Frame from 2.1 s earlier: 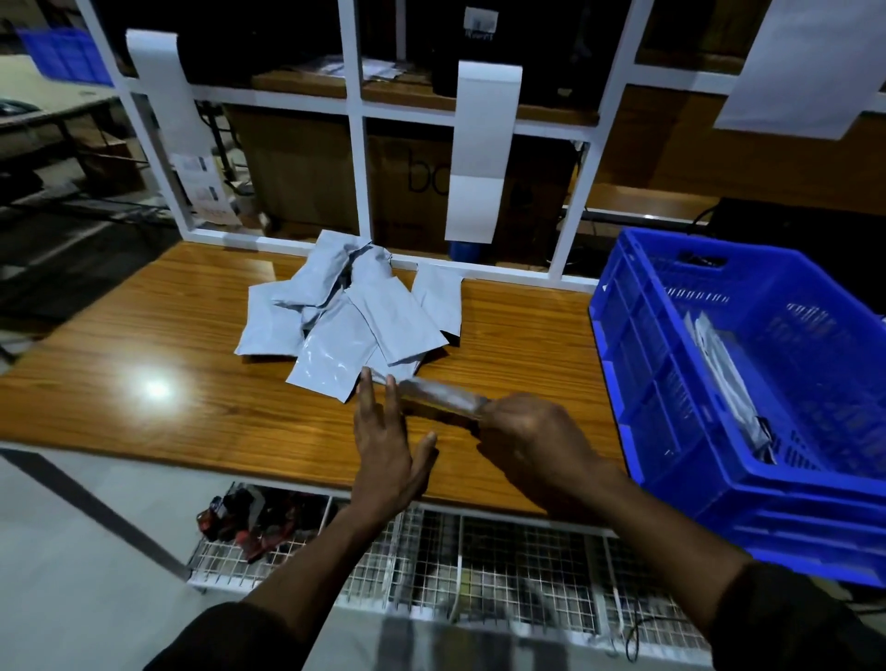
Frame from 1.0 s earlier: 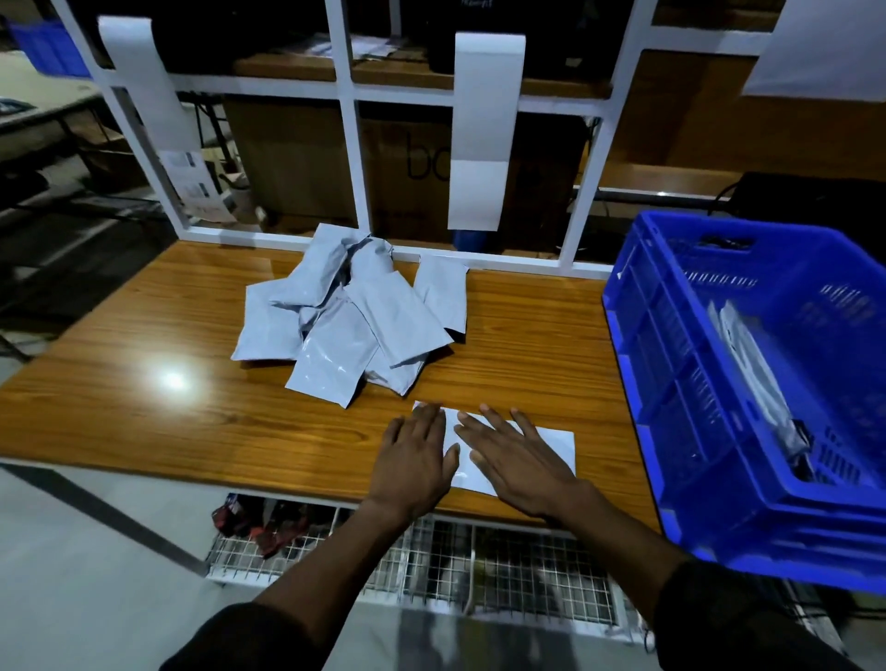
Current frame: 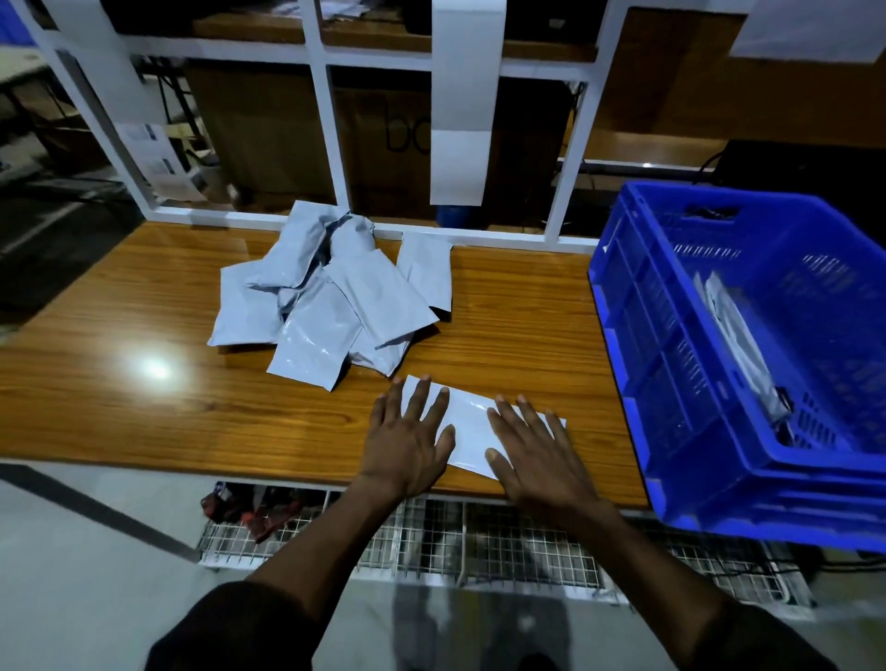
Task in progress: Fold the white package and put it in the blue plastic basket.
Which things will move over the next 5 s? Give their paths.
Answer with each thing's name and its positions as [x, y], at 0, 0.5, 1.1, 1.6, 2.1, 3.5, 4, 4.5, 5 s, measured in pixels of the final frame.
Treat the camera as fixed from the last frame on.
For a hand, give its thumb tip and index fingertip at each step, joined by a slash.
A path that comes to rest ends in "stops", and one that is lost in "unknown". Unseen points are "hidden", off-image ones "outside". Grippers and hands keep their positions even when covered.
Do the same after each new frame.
white plastic package: [479, 430] [481, 435] [477, 430] [477, 427] [474, 450] outside [797, 370] [799, 367] [803, 350]
left hand: [450, 427]/[440, 390] [452, 430]/[439, 383] [449, 429]/[438, 387] [436, 418]/[419, 369] [421, 414]/[422, 409] [558, 432]/[538, 409] [557, 431]/[542, 407] [551, 429]/[535, 409] [434, 429]/[425, 414]
right hand: [492, 450]/[493, 406] [477, 452]/[478, 403] [502, 424]/[474, 413] [486, 427]/[471, 424] [478, 448]/[466, 451] outside/[854, 215] [779, 380]/[766, 363] [763, 314]/[770, 302] [520, 274]/[520, 276]

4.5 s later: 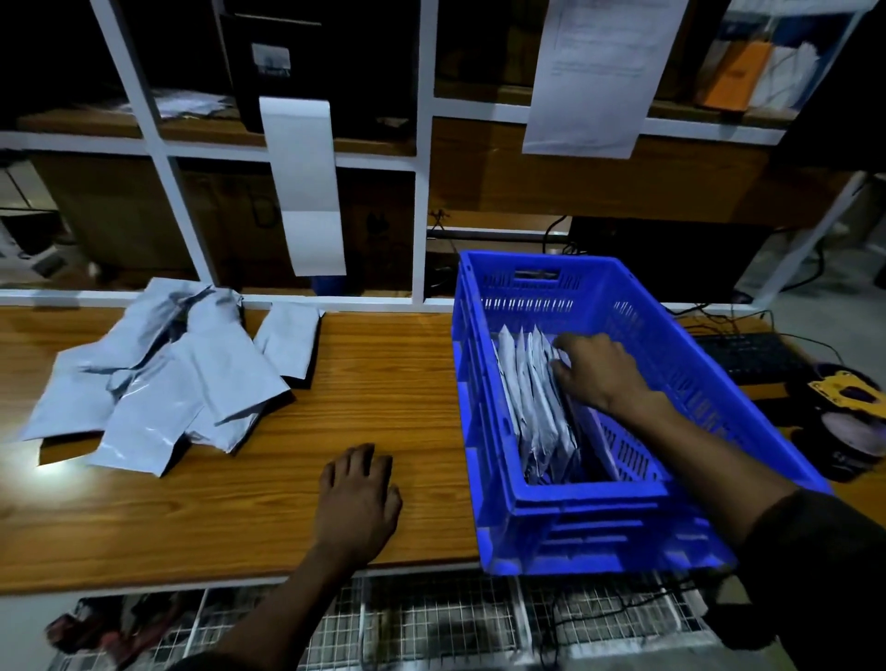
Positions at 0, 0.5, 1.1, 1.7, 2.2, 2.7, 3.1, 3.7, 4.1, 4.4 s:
white plastic package: [576, 407] [548, 395] hidden hidden hidden hidden hidden hidden hidden hidden
white plastic package: [233, 371] [233, 371] [233, 371] [222, 370] [255, 476] [283, 495] stops
left hand: [393, 489]/[383, 469] [269, 505]/[265, 489] [206, 523]/[211, 490] [208, 523]/[210, 481] [198, 515]/[183, 488] [258, 473]/[266, 463] [274, 494]/[274, 463] [275, 491]/[278, 465] [270, 501]/[264, 474] [267, 505]/[264, 477]
right hand: [557, 361]/[564, 350] [317, 345]/[323, 346] [212, 414]/[237, 376] [210, 407]/[234, 361] [276, 520]/[276, 458] [283, 472]/[286, 458] [277, 494]/[291, 454] [279, 493]/[287, 457] [279, 493]/[281, 459] [286, 494]/[301, 458]

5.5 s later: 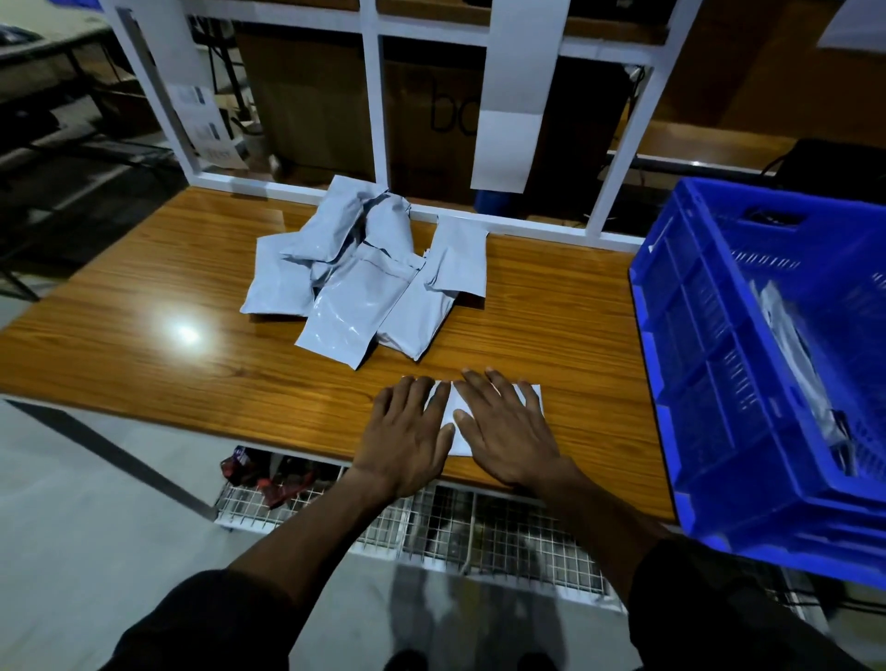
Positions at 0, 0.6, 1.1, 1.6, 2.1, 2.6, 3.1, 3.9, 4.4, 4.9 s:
white plastic package: [468, 419] [463, 419] [471, 413] [476, 409] [500, 385] [505, 407] [500, 413] [501, 415] [501, 414] [495, 398]
left hand: [449, 424]/[437, 391] [446, 429]/[438, 388] [446, 424]/[449, 379] [436, 431]/[453, 383] [440, 414]/[413, 349] [443, 422]/[439, 389] [460, 403]/[464, 382] [464, 404]/[463, 379] [463, 404]/[464, 375] [440, 412]/[453, 381]
right hand: [460, 410]/[460, 380] [473, 425]/[477, 381] [482, 458]/[486, 432] [490, 462]/[458, 438] [528, 371]/[506, 365] [472, 405]/[480, 380] [480, 420]/[475, 381] [521, 430]/[523, 390] [506, 457]/[506, 408] [510, 459]/[476, 439]

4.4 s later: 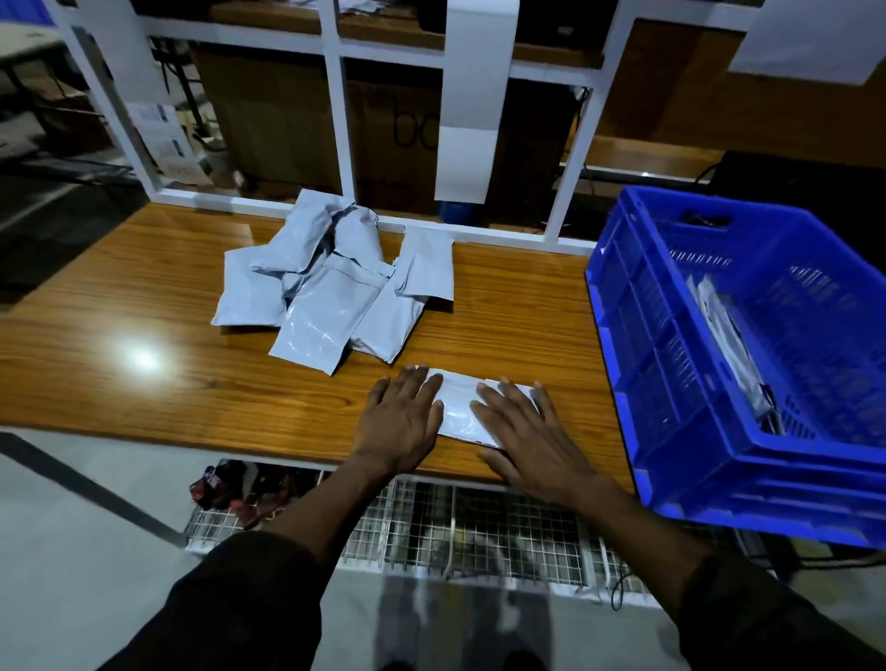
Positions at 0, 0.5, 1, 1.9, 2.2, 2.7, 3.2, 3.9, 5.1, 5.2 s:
white plastic package: [473, 408] [466, 393] [473, 381] [485, 412] [485, 413] [482, 407] [485, 401] [582, 297] [785, 370] [776, 369]
left hand: [437, 401]/[437, 374] [415, 411]/[426, 380] [428, 395]/[419, 349] [454, 401]/[452, 373] [458, 411]/[451, 372] [461, 413]/[450, 368] [444, 417]/[463, 377] [526, 399]/[512, 356] [576, 416]/[558, 395] [576, 416]/[557, 395]
right hand: [480, 448]/[478, 403] [483, 449]/[451, 434] [516, 381]/[484, 370] [470, 409]/[476, 373] [497, 427]/[508, 381] [486, 447]/[488, 422] [485, 458]/[459, 427] [592, 306]/[573, 278] [768, 366]/[770, 358] [763, 372]/[760, 364]

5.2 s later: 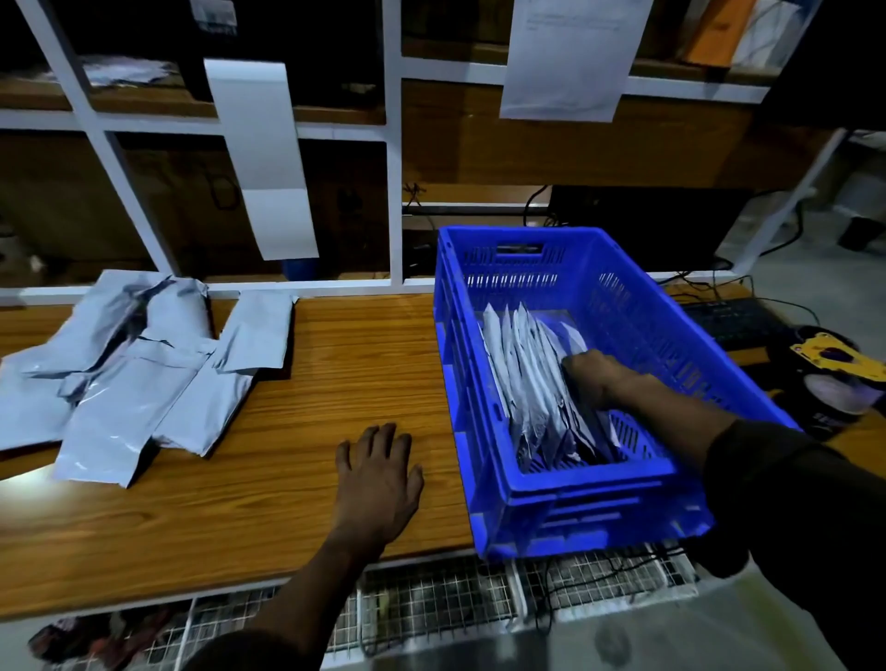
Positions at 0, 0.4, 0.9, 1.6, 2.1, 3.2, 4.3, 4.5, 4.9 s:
white plastic package: [584, 383] [563, 382] [554, 383] [523, 358] hidden hidden hidden hidden hidden
white plastic package: [256, 331] [256, 331] [256, 331] [256, 331] [256, 331] [275, 446] [283, 486] stops
left hand: [416, 468]/[402, 447] [417, 467]/[403, 444] [417, 465]/[405, 441] [273, 490]/[272, 483] [200, 511]/[204, 493] [196, 509]/[199, 498] [273, 496]/[271, 467] [274, 495]/[272, 467] [274, 495]/[274, 459]
right hand: [581, 385]/[579, 378] [569, 375]/[541, 339] [561, 361]/[555, 347] [285, 305]/[295, 301] [273, 408]/[255, 370] [210, 500]/[257, 491] [290, 499]/[300, 466] stops

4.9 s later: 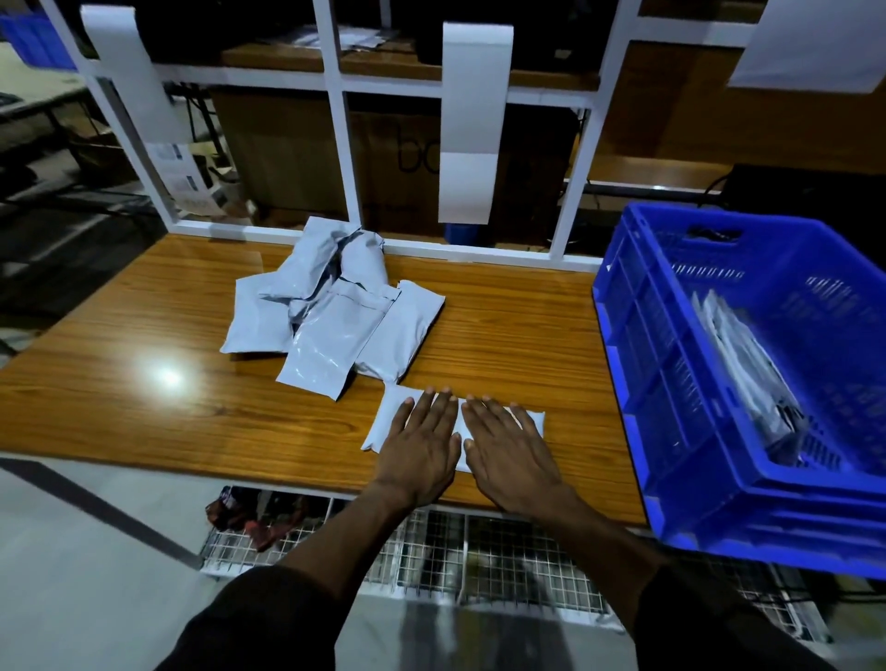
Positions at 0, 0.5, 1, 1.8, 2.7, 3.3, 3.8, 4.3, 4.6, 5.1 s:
white plastic package: [454, 430] [454, 431] [458, 436] [461, 439] [455, 438] [455, 432] [461, 420] [485, 450] [470, 449] [464, 445]
left hand: [455, 435]/[448, 403] [457, 435]/[452, 397] [446, 436]/[426, 425] [445, 434]/[430, 393] [472, 444]/[446, 394] [458, 434]/[433, 393] [430, 445]/[437, 409] [448, 432]/[432, 380] [453, 441]/[445, 420] [453, 443]/[456, 416]
right hand: [471, 441]/[473, 414] [470, 444]/[473, 416] [465, 440]/[472, 420] [494, 444]/[502, 406] [482, 439]/[479, 405] [487, 465]/[485, 457] [484, 481]/[475, 476] [512, 427]/[487, 420] [489, 413]/[483, 402] [473, 449]/[472, 424]

